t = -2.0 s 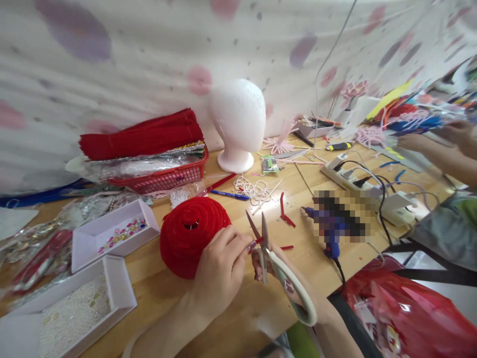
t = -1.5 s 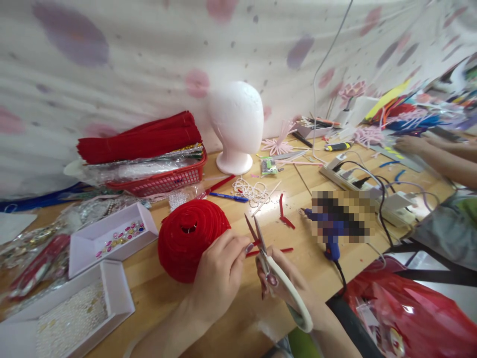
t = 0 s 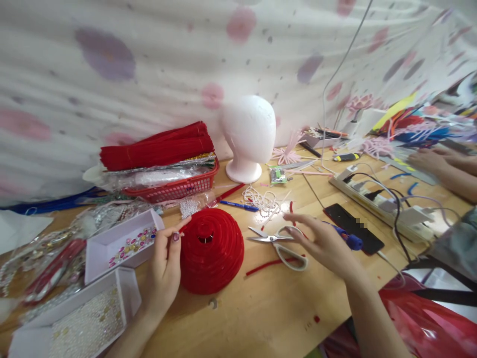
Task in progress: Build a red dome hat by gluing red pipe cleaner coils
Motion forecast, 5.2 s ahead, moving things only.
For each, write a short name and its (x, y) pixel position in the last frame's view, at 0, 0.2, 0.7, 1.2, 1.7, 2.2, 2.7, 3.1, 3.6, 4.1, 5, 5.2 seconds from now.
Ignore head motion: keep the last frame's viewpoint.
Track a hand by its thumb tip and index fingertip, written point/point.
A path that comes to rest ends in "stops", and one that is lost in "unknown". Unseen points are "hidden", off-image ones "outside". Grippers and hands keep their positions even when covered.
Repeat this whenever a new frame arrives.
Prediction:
red pipe cleaner dome hat: (211, 251) (211, 251) (212, 275) (210, 277) (213, 291) stops
short red pipe cleaner piece: (179, 236) (181, 238) (175, 250) (169, 263) (169, 275) (220, 289) (209, 290) (217, 284) (214, 282) (214, 287) stops
left hand: (178, 235)/(184, 231) (179, 239)/(185, 233) (179, 268)/(186, 262) (168, 272)/(174, 262) (162, 288)/(169, 276) (208, 301)/(217, 293) (192, 304)/(191, 294) (195, 308)/(207, 289) (194, 309)/(206, 290) (193, 311)/(208, 290) (204, 309)/(214, 288) (199, 304)/(209, 287)
right hand: (291, 234)/(284, 222) (307, 270)/(269, 219) (237, 307)/(239, 235) (228, 310)/(234, 233) (230, 332)/(234, 241) (232, 287)/(223, 287) (232, 281)/(229, 289) (229, 277)/(228, 283) (224, 269)/(221, 272) (231, 295)/(215, 274) (229, 296)/(217, 272) (230, 290)/(219, 271)

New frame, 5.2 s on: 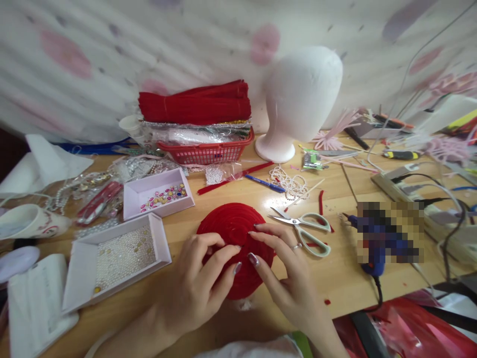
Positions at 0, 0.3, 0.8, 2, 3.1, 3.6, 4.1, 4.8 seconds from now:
short red pipe cleaner piece: (244, 251) (244, 252) (243, 270) (222, 313) (224, 306) stops
blue hot glue gun: (375, 237) (375, 237) (375, 237) (408, 300) (305, 279) (301, 281) (305, 279) (310, 280)
left hand: (227, 260)/(239, 248) (221, 250)/(227, 243) (217, 260)/(226, 267) (201, 294)/(206, 305) (205, 292)/(207, 303) (202, 294)/(209, 304) (205, 296)/(210, 305) (205, 298)/(210, 307)
right hand: (257, 256)/(250, 237) (263, 250)/(258, 231) (267, 257)/(259, 246) (382, 305)/(348, 290) (276, 279)/(294, 284) (273, 285)/(286, 283) (274, 283)/(291, 284) (276, 284)/(300, 291)

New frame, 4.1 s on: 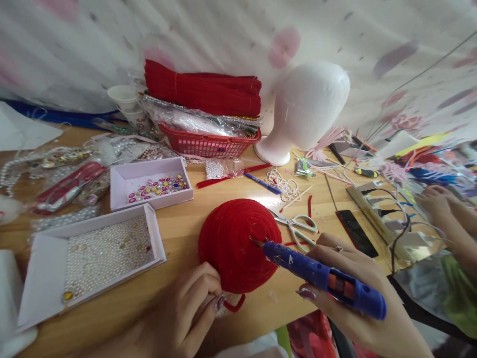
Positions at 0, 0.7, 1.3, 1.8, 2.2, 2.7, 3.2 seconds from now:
short red pipe cleaner piece: (236, 307) (235, 307) (235, 309) (235, 310) (235, 309) (234, 310) (226, 311)
blue hot glue gun: (322, 276) (324, 278) (329, 280) (336, 277) (342, 265) (335, 266) (364, 281)
left hand: (210, 297)/(217, 306) (210, 298)/(218, 308) (211, 297)/(218, 306) (211, 299)/(218, 307) (209, 297)/(217, 309) (209, 297)/(216, 309) (200, 302)/(210, 309)
right hand: (294, 282)/(310, 282) (293, 282)/(317, 288) (301, 284)/(322, 289) (312, 281)/(325, 290) (312, 271)/(335, 281) (308, 269)/(330, 280) (338, 286)/(335, 282)

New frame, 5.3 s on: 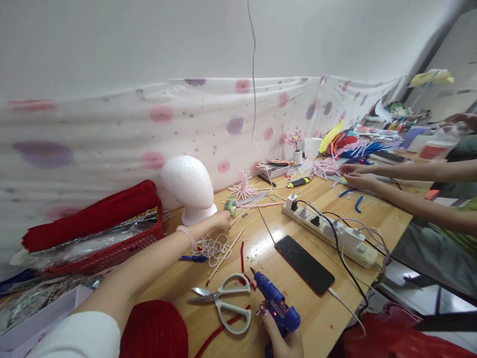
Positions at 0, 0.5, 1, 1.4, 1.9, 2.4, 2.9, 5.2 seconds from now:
blue hot glue gun: hidden (256, 297) outside outside outside outside (115, 334) hidden
long translucent glue stick: (257, 206) (220, 236) (62, 219) outside (37, 145) (117, 88) (154, 125) hidden
left hand: (237, 228)/(234, 224) (179, 321)/(192, 286) outside/(40, 314) outside outside/(21, 344) (72, 336)/(97, 308) (38, 320)/(93, 285) outside

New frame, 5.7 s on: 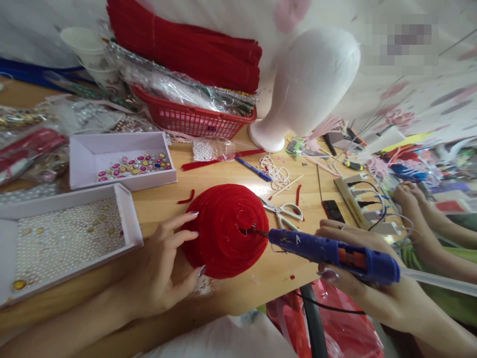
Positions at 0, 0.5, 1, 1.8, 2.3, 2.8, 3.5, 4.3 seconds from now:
blue hot glue gun: (333, 254) (330, 256) (321, 256) (315, 256) (324, 264) (338, 260) (348, 225) (336, 211)
long translucent glue stick: (440, 281) (436, 285) (421, 283) (414, 285) hidden hidden (437, 293) (391, 240)
left hand: (195, 258)/(198, 235) (193, 257)/(198, 235) (193, 258)/(197, 236) (193, 257)/(197, 237) (194, 257)/(197, 237) (192, 257)/(196, 238) (185, 255)/(190, 236) (165, 217)/(178, 203)
right hand: (313, 263)/(313, 258) (314, 268)/(307, 245) (301, 271)/(311, 278) (299, 271)/(316, 273) (304, 275)/(313, 273) (333, 271)/(298, 252) (336, 217)/(322, 224) (325, 239)/(325, 244)

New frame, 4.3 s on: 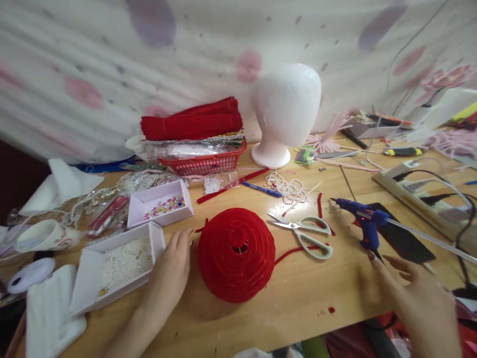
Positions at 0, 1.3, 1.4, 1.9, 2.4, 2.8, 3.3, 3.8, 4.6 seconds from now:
short red pipe cleaner piece: (202, 228) (247, 332) (246, 342) (238, 345) (244, 343) (251, 331) (248, 312) (250, 300) (250, 244)
left hand: (183, 245)/(193, 232) (221, 329)/(232, 328) (221, 329)/(226, 321) (221, 322)/(218, 305) (222, 331)/(216, 307) (227, 323)/(211, 306) (230, 299)/(212, 296) (217, 292)/(212, 287) (226, 291)/(220, 253)
right hand: (368, 256)/(377, 265) (251, 320)/(251, 324) (248, 331)/(251, 337) (240, 317)/(248, 327) (250, 313)/(257, 330) (261, 298)/(262, 323) (266, 301)/(253, 312) (266, 297)/(266, 308) (250, 239)/(254, 248)

